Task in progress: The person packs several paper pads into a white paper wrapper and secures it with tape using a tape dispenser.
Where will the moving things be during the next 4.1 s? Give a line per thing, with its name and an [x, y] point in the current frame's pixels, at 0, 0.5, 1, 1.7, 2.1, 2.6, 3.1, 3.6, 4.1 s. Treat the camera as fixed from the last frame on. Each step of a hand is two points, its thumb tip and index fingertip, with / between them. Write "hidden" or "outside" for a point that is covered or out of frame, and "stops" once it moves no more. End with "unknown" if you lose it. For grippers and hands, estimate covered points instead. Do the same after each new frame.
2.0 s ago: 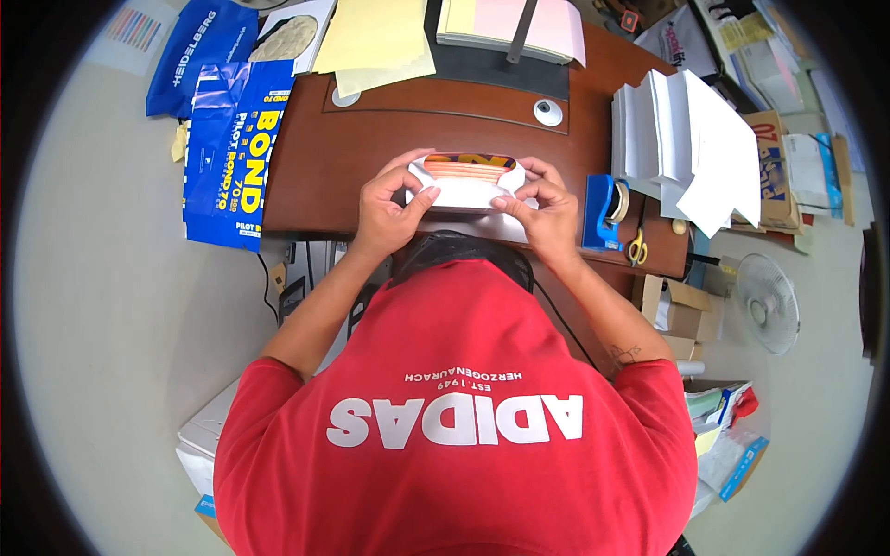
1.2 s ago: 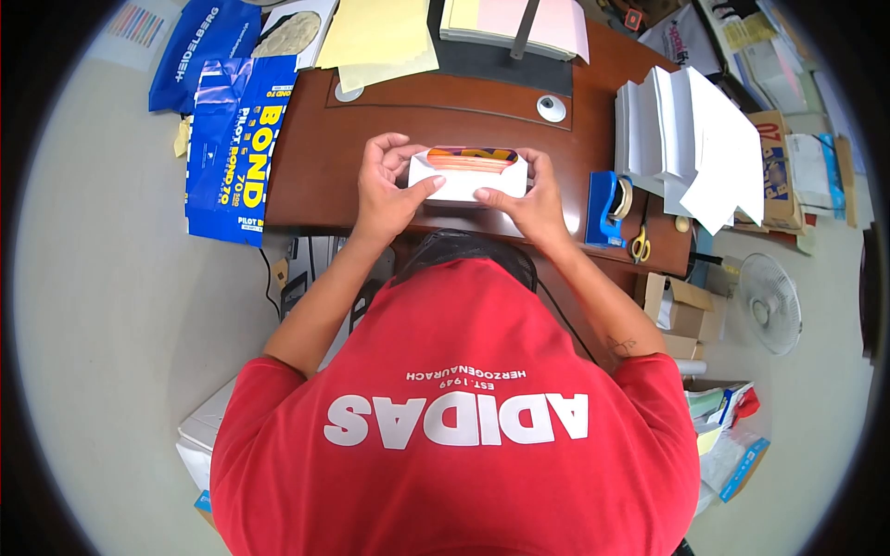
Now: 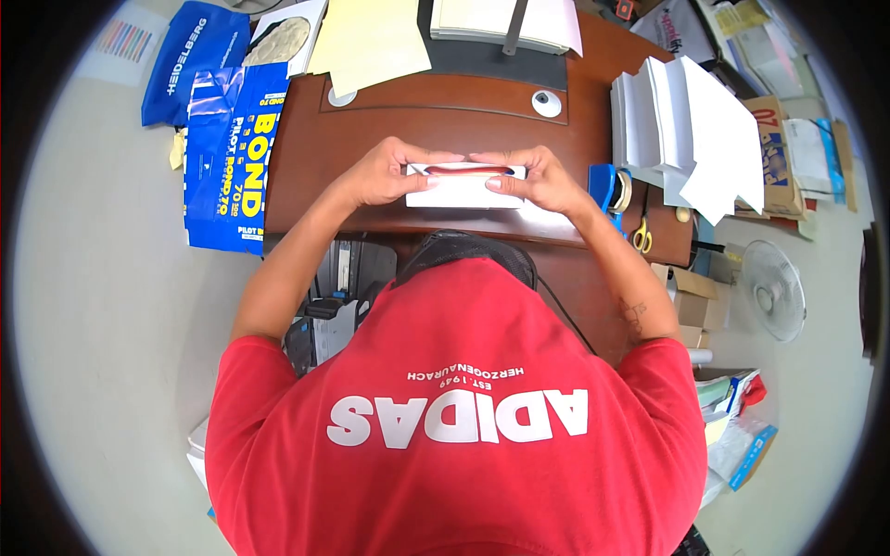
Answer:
left hand: [438, 186]/[459, 164] [431, 188]/[453, 176] [425, 186]/[451, 173] [423, 213]/[432, 189] stops
right hand: [487, 187]/[474, 166] [494, 187]/[479, 173] [491, 218]/[479, 174] [499, 214]/[503, 186] [595, 195]/[615, 180] [617, 218]/[615, 219] [609, 246]/[606, 246] [512, 196]/[526, 201] [457, 188]/[470, 189]

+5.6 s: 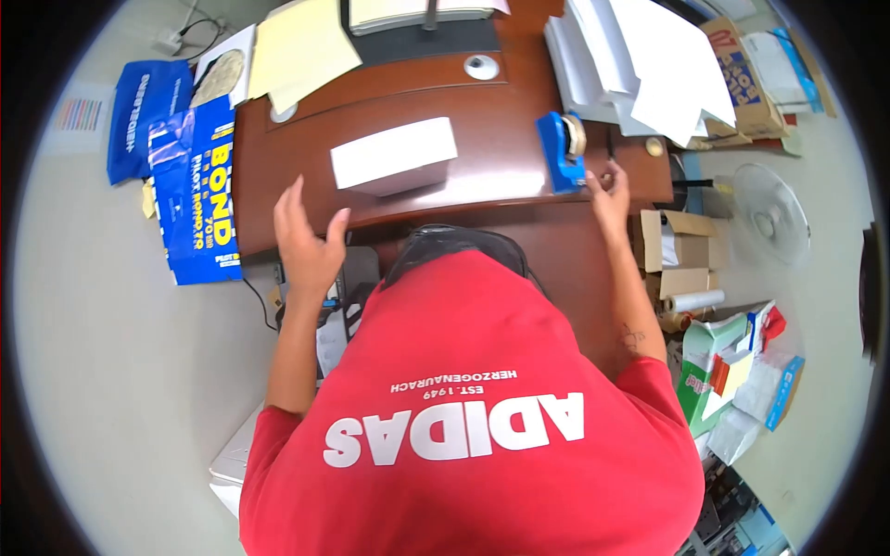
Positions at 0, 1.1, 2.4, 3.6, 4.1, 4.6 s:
strip of clear tape: hidden [589, 234] [389, 149] hidden hidden hidden
left hand: [340, 209]/[301, 178] [583, 191]/[571, 190] [332, 169]/[328, 174] [405, 197]/[376, 149] [365, 209]/[310, 165] [373, 226]/[352, 191]
right hand: [584, 172]/[603, 164] [593, 266]/[590, 267] [445, 136]/[448, 101] [443, 186]/[416, 143] [459, 193]/[457, 124] [473, 207]/[467, 156]

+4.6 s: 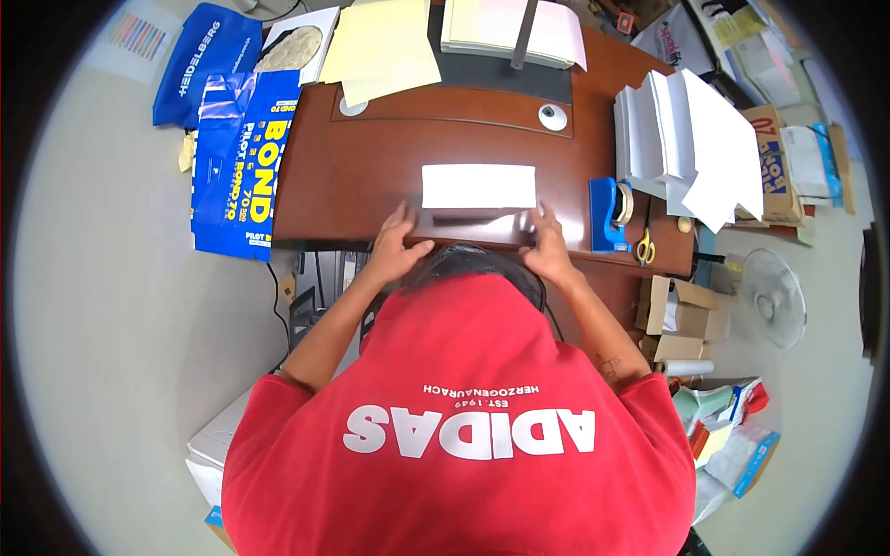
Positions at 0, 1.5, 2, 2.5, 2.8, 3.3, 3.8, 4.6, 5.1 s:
strip of clear tape: hidden hidden [622, 278] [601, 294] [602, 280] [479, 158] [477, 156] hidden hidden
left hand: [425, 245]/[411, 206] [470, 223]/[468, 242] [627, 252]/[610, 258] [595, 257]/[589, 256] [572, 254]/[572, 250] [420, 152]/[416, 151] [422, 150]/[418, 149] [364, 194]/[355, 176] [416, 192]/[401, 147]
right hand: [522, 250]/[528, 201] [627, 234]/[624, 235] [625, 306]/[621, 303] [606, 326]/[607, 319] [618, 296]/[624, 283] [533, 169]/[543, 147] [533, 166]/[545, 144] [563, 199]/[582, 170] [539, 222]/[566, 164]

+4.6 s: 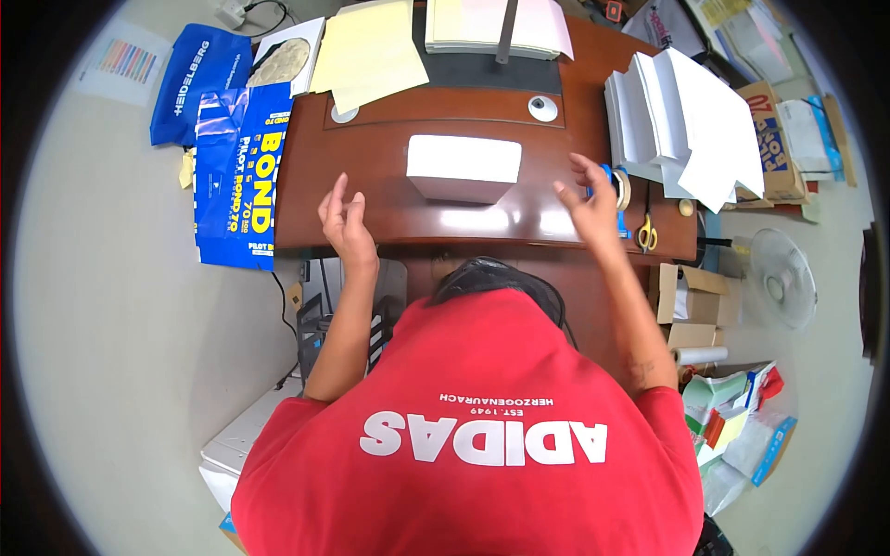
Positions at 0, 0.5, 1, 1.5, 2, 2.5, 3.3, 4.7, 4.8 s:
white paper-wrapped package of pads: [463, 167] [463, 167] [465, 165] [479, 167] [492, 163] stops
small white paper sheet: [711, 177] [711, 177] [711, 177] [711, 177] [700, 161] [501, 166] [490, 163] stops
left hand: [357, 198]/[347, 181] [404, 191]/[387, 148] [416, 132]/[445, 150] [458, 171]/[439, 130] [492, 192]/[460, 150] [482, 189]/[446, 158] [476, 199]/[465, 170] [476, 202]/[493, 182] [476, 201]/[493, 182]
right hand: [554, 188]/[571, 158] [531, 212]/[551, 151] [525, 131]/[488, 145] [511, 167]/[540, 129] [709, 192]/[705, 192] [527, 193]/[533, 192] [529, 216]/[526, 199] [620, 224]/[619, 225] [620, 223]/[619, 223]

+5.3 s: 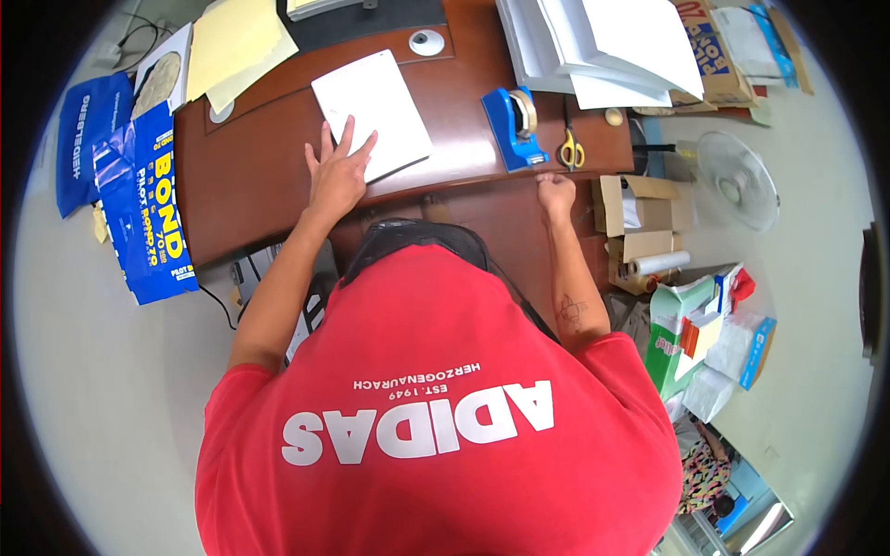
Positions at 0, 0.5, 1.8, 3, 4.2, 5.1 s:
white paper-wrapped package of pads: [371, 118] [371, 118] [372, 118] [360, 157] stops
small white paper sheet: [371, 115] [371, 115] [371, 115] [359, 154] stops
left hand: [362, 160]/[377, 135] [360, 163]/[376, 134] [375, 189]/[377, 137] [385, 156]/[388, 125] stops
right hand: [537, 178]/[536, 180] [395, 162]/[414, 147] [370, 80]/[376, 43] [535, 146]/[534, 149] [516, 180]/[518, 184] [408, 149]/[420, 133]

